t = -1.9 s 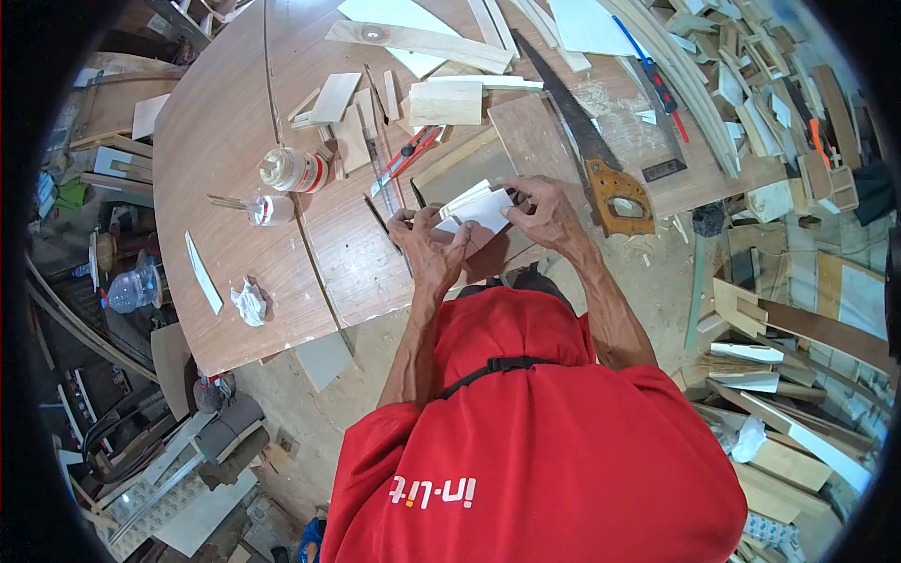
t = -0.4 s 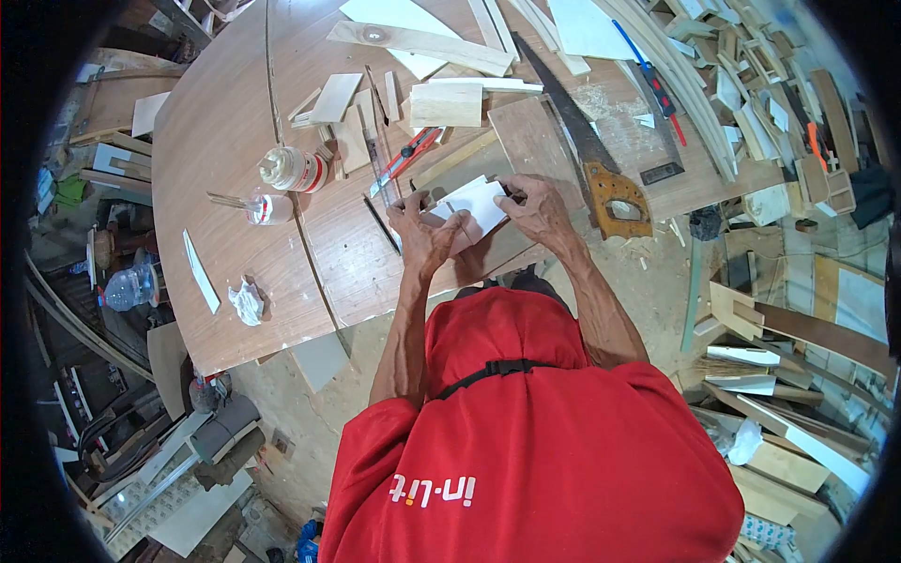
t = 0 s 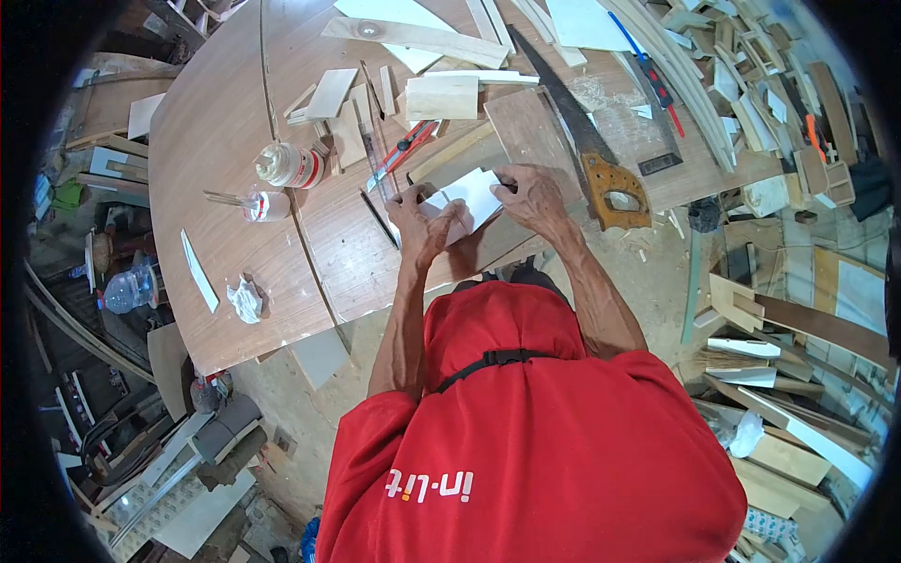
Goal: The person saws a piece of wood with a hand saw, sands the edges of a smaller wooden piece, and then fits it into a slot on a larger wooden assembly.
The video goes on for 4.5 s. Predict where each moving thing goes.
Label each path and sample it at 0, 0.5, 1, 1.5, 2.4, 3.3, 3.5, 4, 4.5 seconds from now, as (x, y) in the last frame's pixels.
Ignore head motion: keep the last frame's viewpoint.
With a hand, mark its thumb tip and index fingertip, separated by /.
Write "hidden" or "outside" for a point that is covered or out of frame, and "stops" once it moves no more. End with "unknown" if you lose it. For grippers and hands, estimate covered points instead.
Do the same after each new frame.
left hand: (455, 207)/(426, 189) (450, 201)/(420, 187) (448, 196)/(432, 180) (460, 206)/(433, 185) (446, 221)/(410, 208) (448, 221)/(409, 208) (454, 218)/(405, 206) (463, 212)/(400, 206) (468, 211)/(401, 199)
right hand: (496, 188)/(499, 171) (506, 182)/(506, 171) (517, 198)/(500, 192) (506, 226)/(490, 175) (502, 208)/(477, 169) (501, 210)/(474, 168) (504, 208)/(478, 165) (513, 192)/(494, 156) (509, 191)/(501, 170)

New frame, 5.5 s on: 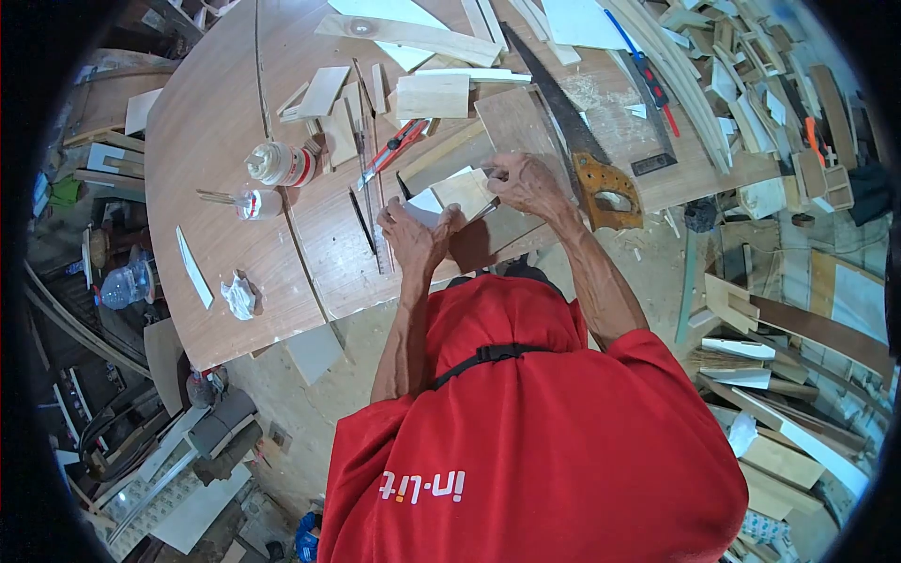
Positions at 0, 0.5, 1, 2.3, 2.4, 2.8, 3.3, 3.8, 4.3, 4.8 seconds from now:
white and brown wooden box assembly: (438, 208) (438, 211) (455, 220) (431, 215) (432, 215) (431, 213) (438, 208) (446, 210) stops
left hand: (454, 212)/(396, 202) (443, 208)/(385, 196) (428, 193)/(441, 187) (435, 226)/(403, 202) (436, 228)/(404, 203) (440, 227)/(406, 202) (449, 207)/(393, 198) (451, 209)/(406, 203) (457, 218)/(404, 203) (450, 218)/(396, 205)
right hand: (495, 181)/(489, 166) (502, 173)/(498, 161) (492, 192)/(484, 181) (492, 206)/(468, 181) (491, 207)/(468, 182) (487, 208)/(466, 182) (507, 221)/(507, 212) (498, 245)/(494, 236) (495, 244)/(495, 229) (493, 235)/(493, 219)

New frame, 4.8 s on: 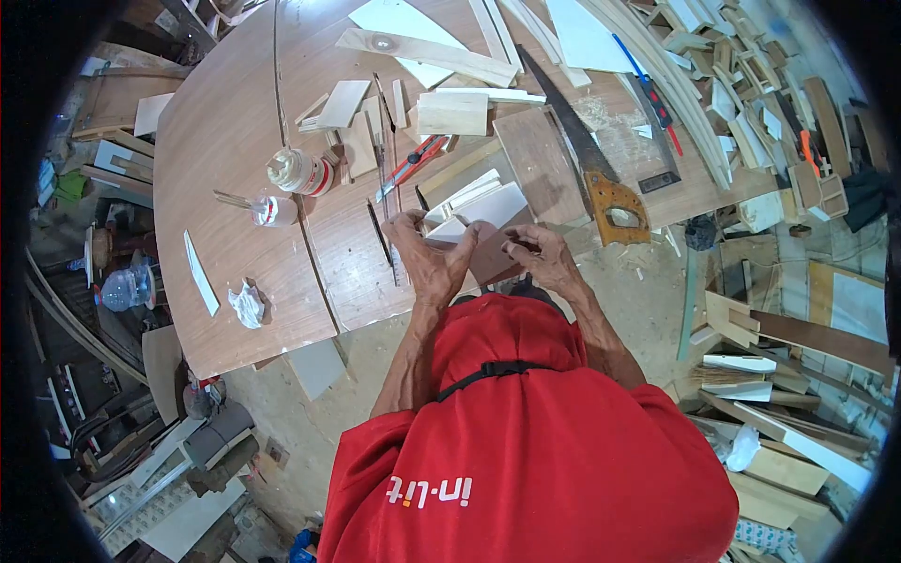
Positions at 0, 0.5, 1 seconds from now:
right hand: (511, 248)/(510, 233) (496, 240)/(492, 224) (487, 242)/(488, 216)

